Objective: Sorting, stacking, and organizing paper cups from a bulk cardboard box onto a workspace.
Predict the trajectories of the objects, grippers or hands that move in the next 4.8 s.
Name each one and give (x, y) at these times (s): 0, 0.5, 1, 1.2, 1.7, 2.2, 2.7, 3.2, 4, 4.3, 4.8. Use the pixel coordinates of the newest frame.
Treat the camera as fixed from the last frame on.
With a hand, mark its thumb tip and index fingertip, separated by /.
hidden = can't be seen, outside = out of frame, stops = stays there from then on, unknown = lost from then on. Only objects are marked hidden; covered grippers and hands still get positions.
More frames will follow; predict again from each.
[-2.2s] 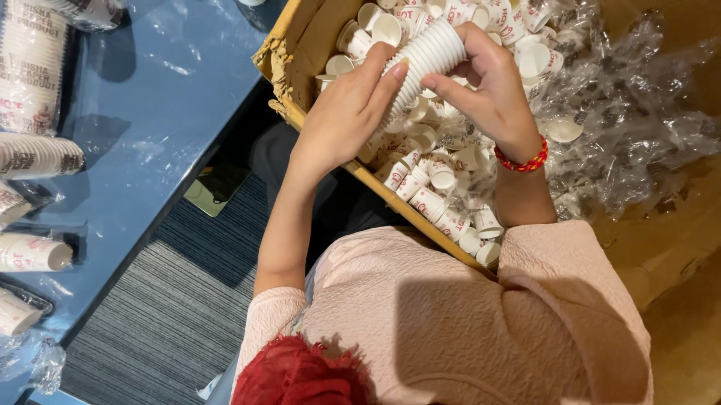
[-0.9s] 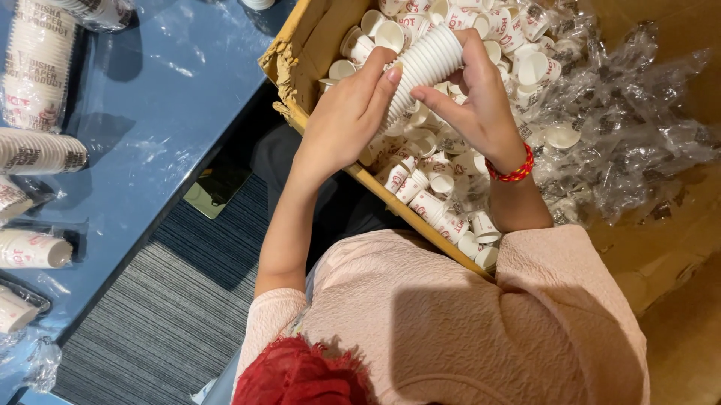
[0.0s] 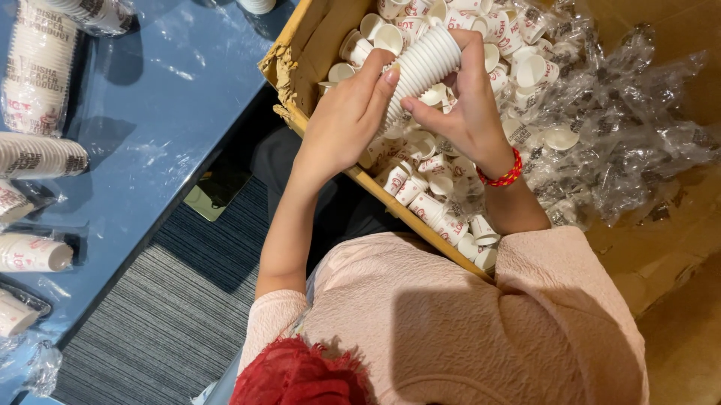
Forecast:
stack of white paper cups: (418, 70) (420, 68) (415, 68) (414, 68) (409, 71) (408, 72) (407, 73) (408, 71) (415, 56) (415, 51) (424, 45)
left hand: (391, 72)/(389, 74) (391, 72)/(389, 69) (390, 71)/(390, 63) (389, 71)/(390, 64) (386, 72)/(386, 64) (383, 73)/(383, 64) (384, 74)/(384, 68) (384, 73)/(381, 67) (376, 91)/(391, 40) (378, 108)/(390, 30) (369, 111)/(396, 31)
right hand: (404, 101)/(440, 45) (398, 105)/(451, 36) (398, 106)/(422, 43) (397, 108)/(422, 44) (392, 113)/(413, 49) (389, 111)/(407, 56) (387, 116)/(407, 57) (384, 118)/(406, 60) (386, 103)/(420, 47) (387, 106)/(419, 44) (385, 101)/(415, 48)

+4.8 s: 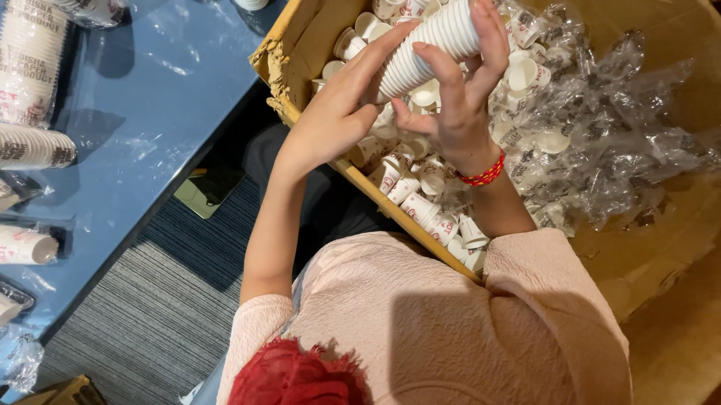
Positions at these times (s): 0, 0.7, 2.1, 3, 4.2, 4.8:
stack of white paper cups: (431, 47) (342, 70) (102, 95) (102, 95) (113, 92) (134, 146)
clear printed plastic sleeve: hidden hidden hidden (308, 172) (82, 52) (167, 172)
left hand: (373, 110)/(406, 31) (381, 95)/(357, 34) (173, 195)/(98, 187) (181, 162)/(178, 157) (73, 106)/(82, 111) (66, 106)/(63, 115)
right hand: (389, 101)/(422, 49) (366, 120)/(353, 57) unknown

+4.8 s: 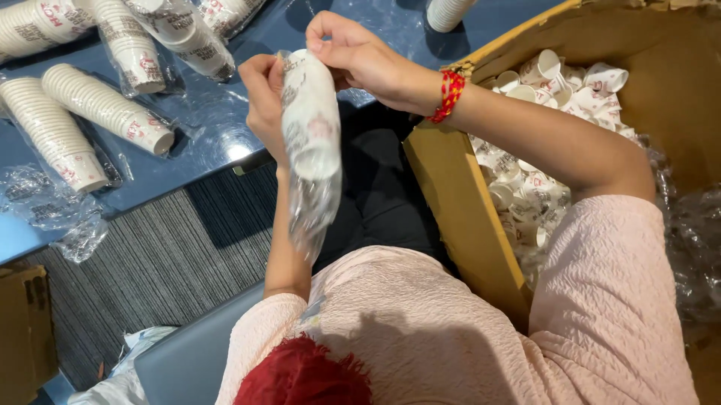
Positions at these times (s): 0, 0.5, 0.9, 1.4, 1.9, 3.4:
stack of white paper cups: (310, 115) (383, 213) (368, 161) (360, 171) (362, 178) (371, 189)
clear printed plastic sleeve: (312, 146) (380, 225) (366, 176) (356, 184) (362, 182) (358, 175)
left hand: (288, 58)/(280, 63) (378, 123)/(368, 116) (349, 165)/(342, 172) (329, 160)/(327, 165) (371, 184)/(364, 192) (355, 179)/(336, 167)
right hand: (313, 45)/(313, 52) (381, 162)/(389, 151) (373, 200)/(386, 177) (383, 198)/(380, 176) (381, 214)/(378, 201) (391, 242)/(389, 154)

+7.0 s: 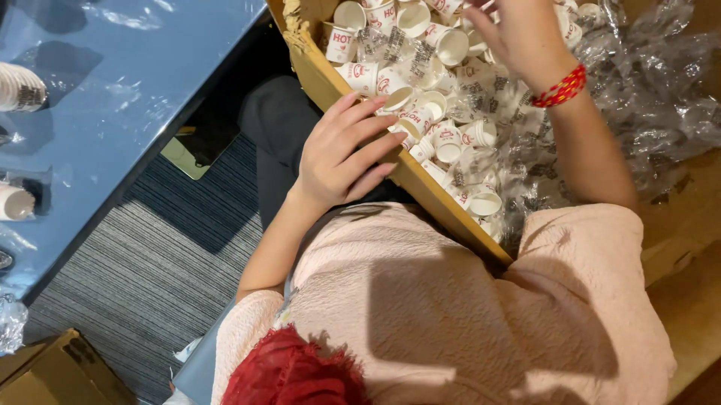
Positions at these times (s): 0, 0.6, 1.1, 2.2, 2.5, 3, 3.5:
stack of white paper cups: hidden (422, 121) (447, 116) (431, 141) (431, 142) (422, 149) (410, 76)
right hand: (470, 14)/(475, 5) (414, 103)/(417, 95) (458, 111)/(463, 106) (421, 130)/(431, 121) (435, 132)/(434, 121) (440, 146)/(436, 141) (431, 62)/(427, 58)

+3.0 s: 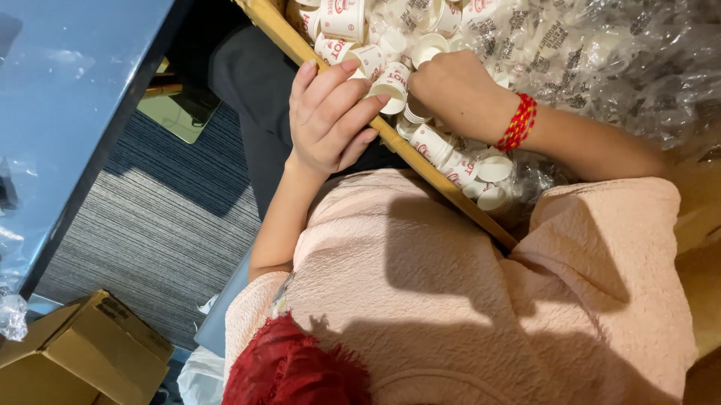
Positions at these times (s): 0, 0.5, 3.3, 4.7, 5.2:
stack of white paper cups: (417, 110) (395, 26) outside outside outside
left hand: (377, 127)/(380, 93) (374, 123)/(376, 92) (375, 113)/(379, 85) (376, 114)/(381, 86) (382, 112)/(386, 84)
right hand: (437, 105)/(432, 99) (418, 6)/(413, 0) outside outside unknown

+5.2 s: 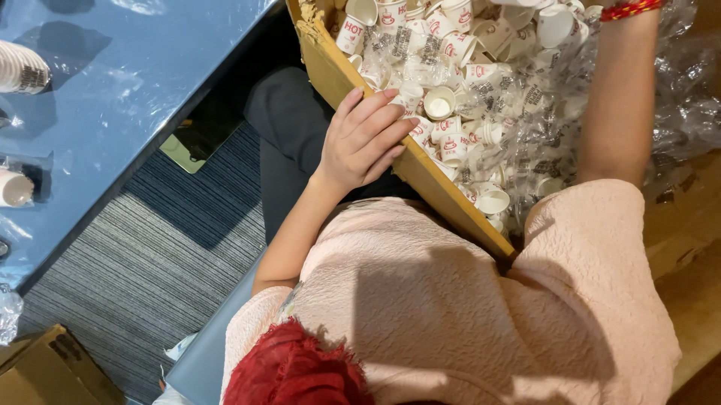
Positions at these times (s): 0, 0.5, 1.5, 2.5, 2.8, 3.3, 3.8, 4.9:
stack of white paper cups: (489, 6) (481, 10) (537, 19) (508, 24) (512, 8) (525, 12) (441, 45) (299, 113)
white paper cup with red print: hidden hidden hidden hidden hidden outside outside (275, 54)
left hand: (403, 143)/(411, 120) (396, 143)/(407, 120) (401, 149)/(412, 127) (396, 151)/(410, 130) (399, 149)/(413, 130) (397, 157)/(412, 127) (372, 106)/(334, 14) (258, 87)/(309, 66)

